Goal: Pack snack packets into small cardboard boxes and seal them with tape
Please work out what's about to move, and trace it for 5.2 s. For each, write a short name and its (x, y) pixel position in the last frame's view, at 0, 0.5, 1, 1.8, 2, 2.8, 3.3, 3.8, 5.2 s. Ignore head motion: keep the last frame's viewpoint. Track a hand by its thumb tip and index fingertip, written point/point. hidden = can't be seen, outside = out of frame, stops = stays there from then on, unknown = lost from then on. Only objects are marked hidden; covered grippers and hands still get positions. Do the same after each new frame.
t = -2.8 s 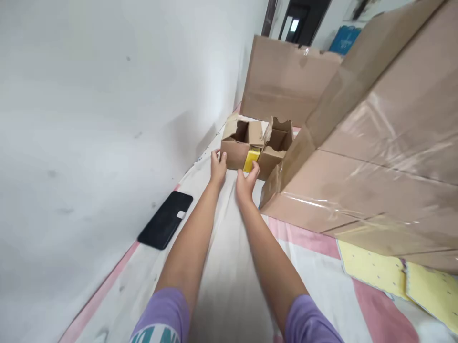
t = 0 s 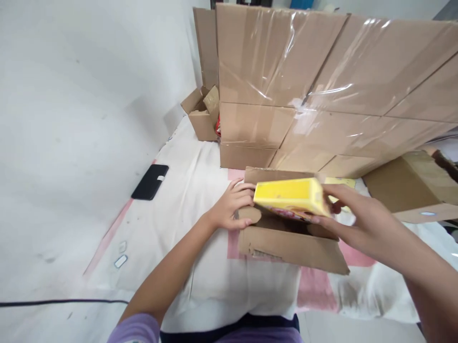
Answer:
small brown cardboard box: (288, 224) (284, 225) (287, 225) (283, 230) (284, 230) (281, 225) (287, 222) (292, 228) (283, 214)
yellow snack box: (290, 199) (274, 214) (273, 212) (272, 215) (272, 214) (271, 215) (270, 210) (291, 222) hidden
left hand: (255, 223)/(256, 212) (247, 218)/(249, 210) (242, 212)/(254, 198) (240, 204)/(249, 207) (239, 205)/(245, 211) (247, 225)/(250, 203) (250, 219)/(260, 200) (244, 205)/(238, 206) (247, 214)/(257, 220)
right hand: (319, 212)/(314, 194) (283, 222)/(281, 216) (276, 222)/(273, 213) (280, 227)/(273, 212) (280, 226)/(275, 213) (280, 225)/(274, 216) (278, 222)/(275, 211) (335, 224)/(324, 212) (313, 219)/(319, 194)

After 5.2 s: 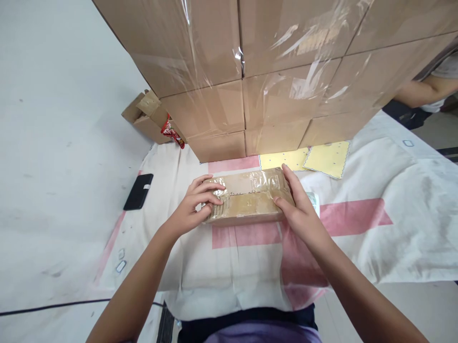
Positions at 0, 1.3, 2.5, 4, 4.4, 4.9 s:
white tape dispenser: (313, 203) (314, 210) (310, 210) (302, 217) stops
strip of clear tape: hidden hidden (314, 229) (277, 250) (255, 202) (249, 191)
left hand: (211, 204)/(221, 208) (324, 215)/(311, 226) (323, 225)/(309, 242) (273, 253)/(275, 250) (236, 229)/(234, 205) (237, 225)/(235, 198)
right hand: (278, 195)/(284, 167) (322, 191)/(306, 193) (310, 194)/(306, 192) (280, 255)/(277, 260) (261, 207)/(260, 213) (247, 188)/(250, 191)

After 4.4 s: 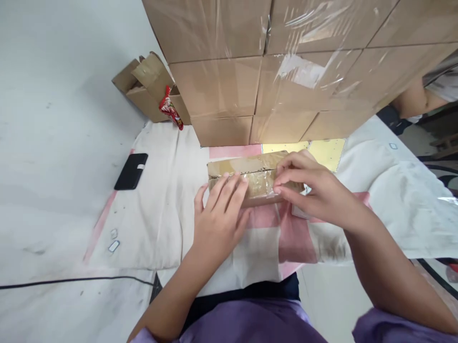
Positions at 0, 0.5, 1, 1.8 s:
strip of clear tape: (270, 183) (263, 173) (258, 174) hidden
left hand: (247, 209)/(247, 186) (245, 207)/(244, 181) (244, 206)/(244, 182) (262, 196)/(270, 174)
right hand: (278, 188)/(276, 193) (262, 170)/(262, 174) (258, 172)/(260, 170) (262, 161)/(261, 157)

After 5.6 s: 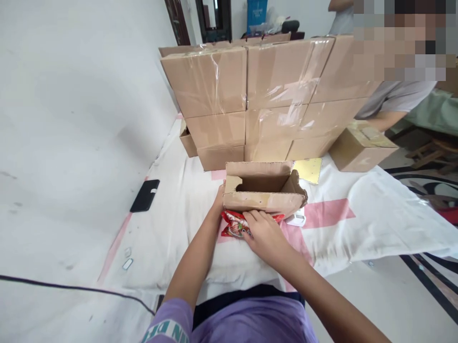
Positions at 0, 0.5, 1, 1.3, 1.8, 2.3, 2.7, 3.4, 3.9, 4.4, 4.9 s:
small brown cardboard box: hidden hidden hidden (262, 190) (265, 190) (265, 190) (256, 188) (250, 183) (252, 182) (254, 185) (251, 187)
red snack packet: (247, 225) (249, 237) (254, 192) (247, 198) (248, 204) (259, 200) hidden hidden hidden hidden hidden
right hand: (245, 230)/(242, 218) (266, 240)/(251, 221) (266, 197)/(265, 192) (258, 203)/(255, 198) (255, 208)/(249, 207) unknown

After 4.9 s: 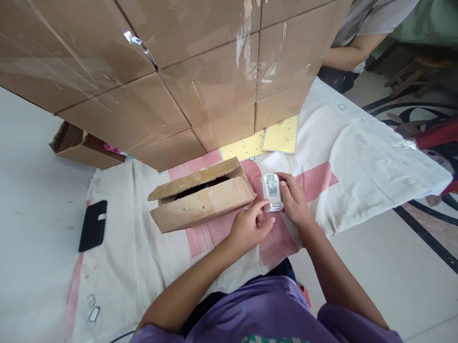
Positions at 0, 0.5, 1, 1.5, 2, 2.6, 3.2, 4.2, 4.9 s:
strip of clear tape: hidden hidden hidden (278, 206) (278, 214) (276, 214) (277, 216) stops
left hand: (273, 220)/(273, 205) (280, 200)/(275, 205) (283, 199)/(282, 200) (285, 211)/(283, 207) (285, 217)/(284, 213) (282, 218)/(283, 217) (285, 220)/(286, 225) (283, 221)/(286, 230) (282, 223)/(285, 230)
right hand: (281, 181)/(274, 175) (282, 181)/(274, 176) (282, 181)/(275, 176) (279, 182)/(274, 172) (276, 185)/(266, 175) stops

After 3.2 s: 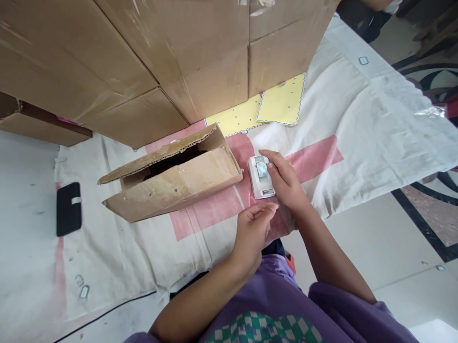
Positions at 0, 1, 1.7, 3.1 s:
left hand: (278, 205)/(279, 209) (276, 206)/(278, 215) (275, 207)/(278, 214) (275, 209)/(270, 222)
right hand: (269, 164)/(259, 152) (269, 164)/(257, 153) (268, 163)/(257, 154) (262, 173)/(261, 153)

